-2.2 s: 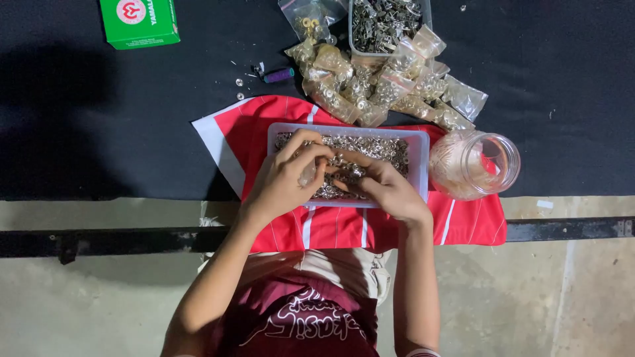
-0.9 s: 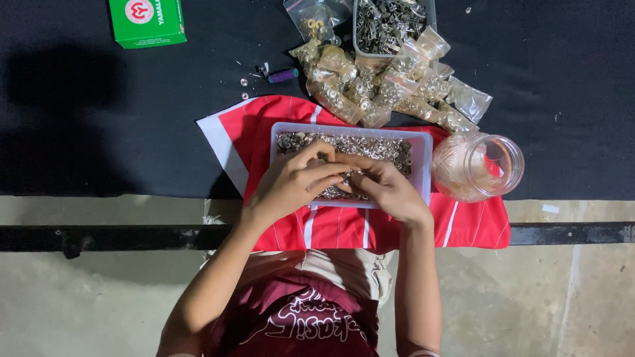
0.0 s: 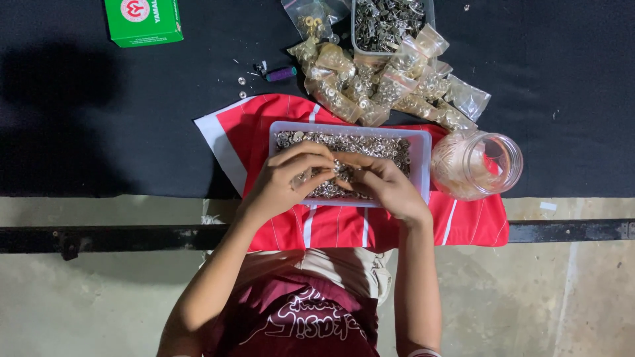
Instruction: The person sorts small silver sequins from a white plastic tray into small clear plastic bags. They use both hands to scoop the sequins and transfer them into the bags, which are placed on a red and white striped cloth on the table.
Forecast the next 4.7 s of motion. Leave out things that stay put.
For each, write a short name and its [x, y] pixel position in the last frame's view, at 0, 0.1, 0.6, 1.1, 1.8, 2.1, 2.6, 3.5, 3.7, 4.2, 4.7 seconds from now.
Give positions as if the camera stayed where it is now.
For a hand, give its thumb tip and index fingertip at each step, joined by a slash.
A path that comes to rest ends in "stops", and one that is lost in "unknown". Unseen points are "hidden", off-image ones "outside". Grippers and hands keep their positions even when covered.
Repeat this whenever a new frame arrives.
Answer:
small clear plastic bag: [303, 178] [299, 175] [309, 173] [308, 174] [310, 168] [315, 175] [316, 169] [321, 161] [315, 164] [306, 165] [292, 142]
handful of silver sequins: [344, 171] [346, 166] [349, 174] [350, 168] [352, 164] [355, 160] [346, 164] [329, 163] hidden hidden hidden
left hand: [333, 173]/[337, 168] [326, 168]/[331, 164] [330, 171]/[338, 170] [328, 166]/[335, 163] [335, 171]/[327, 128] [341, 190]/[332, 131] [332, 186]/[333, 144] [322, 177]/[316, 140] [333, 176]/[320, 120] [329, 173]/[313, 105] [290, 129]/[283, 115]
right hand: [352, 174]/[331, 155] [357, 171]/[333, 147] [351, 178]/[333, 158] [361, 180]/[338, 153] [356, 172]/[339, 147] [361, 172]/[344, 148] [355, 173]/[334, 154] [342, 170]/[319, 144] [337, 170]/[311, 138] [322, 169]/[304, 126] [350, 163]/[372, 139]

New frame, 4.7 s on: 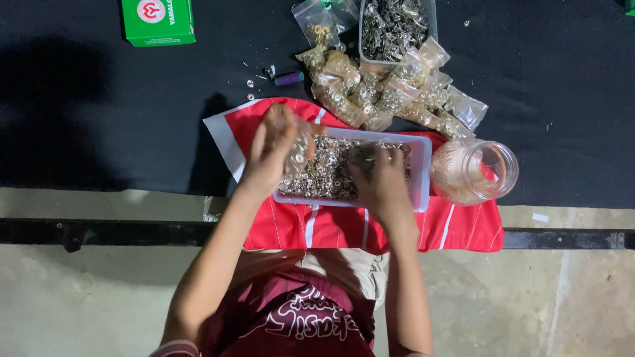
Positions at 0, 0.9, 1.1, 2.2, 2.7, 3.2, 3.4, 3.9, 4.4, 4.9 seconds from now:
small clear plastic bag: [296, 147] [319, 150] [330, 160] [324, 158] [322, 155] [322, 158] [324, 160] [329, 166] stops
left hand: [295, 134]/[287, 122] [334, 150]/[336, 138] [346, 170]/[344, 146] [339, 160]/[344, 150] [340, 158]/[345, 149] [343, 166]/[346, 154] [340, 166]/[345, 158] [341, 174]/[349, 161] [340, 166]/[347, 156] [340, 171]/[347, 162]
right hand: [349, 169]/[371, 147] [356, 168]/[348, 162] [366, 174]/[348, 150] [348, 171]/[343, 153] [353, 174]/[350, 153] [352, 170]/[351, 151] [351, 170]/[351, 152] [350, 172]/[353, 152] [355, 170]/[349, 151] [352, 169]/[344, 155]

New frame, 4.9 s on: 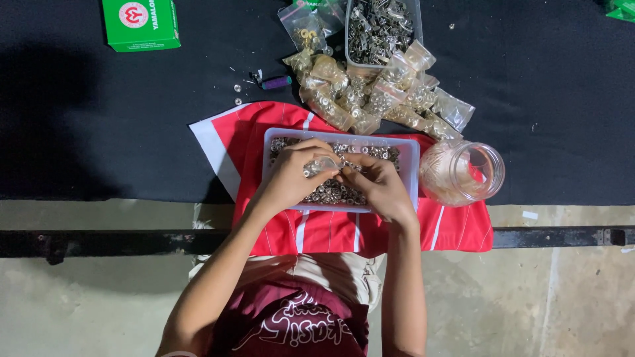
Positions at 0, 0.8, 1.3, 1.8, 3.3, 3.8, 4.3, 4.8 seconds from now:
small clear plastic bag: [319, 167] [314, 159] [312, 157] [318, 166] [323, 178] [323, 186] [326, 175] [321, 174]
left hand: [333, 172]/[339, 163] [327, 159]/[336, 150] [329, 158]/[335, 150] [332, 168]/[337, 159] [339, 190]/[346, 181] [337, 186]/[344, 183] [338, 183]/[341, 180] [330, 175]/[340, 165]
right hand: [345, 170]/[337, 156] [349, 168]/[344, 154] [351, 165]/[344, 154] [349, 170]/[339, 155] [368, 158]/[335, 156] [369, 152]/[336, 153] [346, 156]/[324, 159] [377, 144]/[338, 152]

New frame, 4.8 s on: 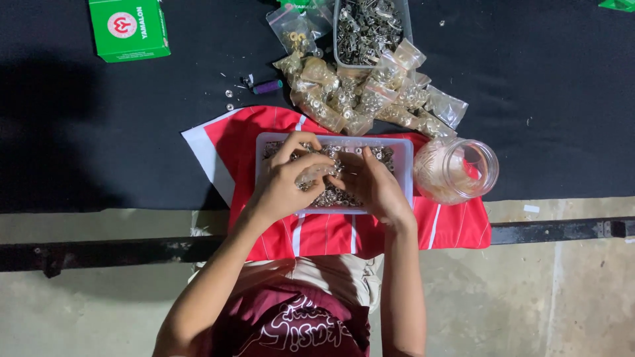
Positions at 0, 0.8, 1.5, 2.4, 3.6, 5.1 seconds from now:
small clear plastic bag: [313, 177] [319, 183] [308, 166] [320, 175] [314, 171] [294, 152]
left hand: [322, 177]/[331, 167] [330, 185]/[335, 180] [330, 166]/[327, 156] [329, 187]/[331, 161] [324, 180]/[319, 165] [308, 148]/[308, 137]
right hand: [368, 144]/[330, 154] [342, 155]/[317, 169] [353, 155]/[343, 154] [340, 178]/[331, 169] [329, 181]/[335, 157] [335, 185]/[333, 163]

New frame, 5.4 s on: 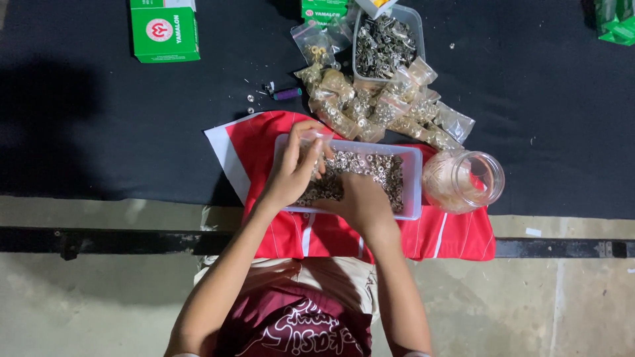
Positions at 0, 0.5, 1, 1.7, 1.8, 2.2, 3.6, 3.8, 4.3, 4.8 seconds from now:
small clear plastic bag: [315, 151] [316, 153] [327, 161] [331, 163] [330, 162] [337, 164] [335, 172] stops
handful of silver sequins: hidden [340, 175] [358, 168] [358, 168] [360, 168] [365, 164] [361, 171] [365, 173] [361, 173] [362, 166]
left hand: [319, 142]/[323, 130] [328, 150]/[329, 137] [325, 151]/[339, 146] [343, 166]/[348, 149] [338, 160]/[348, 150] [341, 162]/[354, 149] [342, 185]/[350, 158] stops
right hand: [315, 209]/[341, 195] [330, 185]/[333, 177] [360, 181]/[354, 154] [355, 179]/[353, 160] [358, 169]/[353, 154] [366, 166]/[365, 154] [358, 173]/[354, 161] [354, 174]/[355, 164] [354, 177]/[363, 166] [359, 170]/[361, 156]

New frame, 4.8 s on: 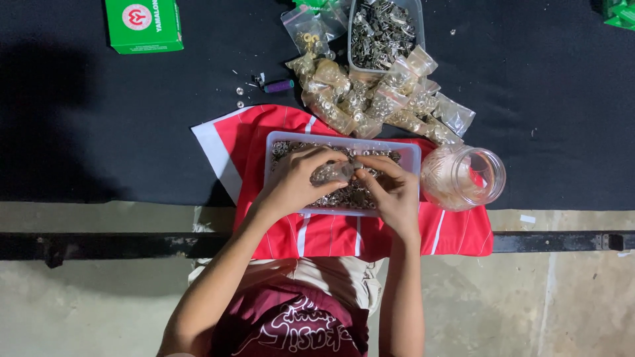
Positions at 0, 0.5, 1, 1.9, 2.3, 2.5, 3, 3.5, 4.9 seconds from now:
small clear plastic bag: [331, 173] [319, 158] [328, 165] [327, 165] [327, 164] [322, 175] [328, 183] [329, 177] [326, 177]
handful of silver sequins: [358, 167] [357, 163] [359, 167] [356, 166] [357, 170] [352, 173] [351, 183] [368, 165] hidden
left hand: [340, 186]/[347, 161] [337, 160]/[338, 142] [339, 171]/[345, 153] [337, 169]/[343, 152] [336, 170]/[344, 151] [337, 178]/[344, 165] [340, 185]/[344, 180] [347, 197]/[344, 168] [337, 188]/[323, 181]
right hand: [355, 171]/[358, 156] [364, 176]/[358, 148] [358, 171]/[357, 155] [352, 177]/[349, 153] [348, 179]/[349, 151] [340, 185]/[340, 155] [337, 200]/[334, 163] [370, 174]/[371, 140] [345, 190]/[332, 138]

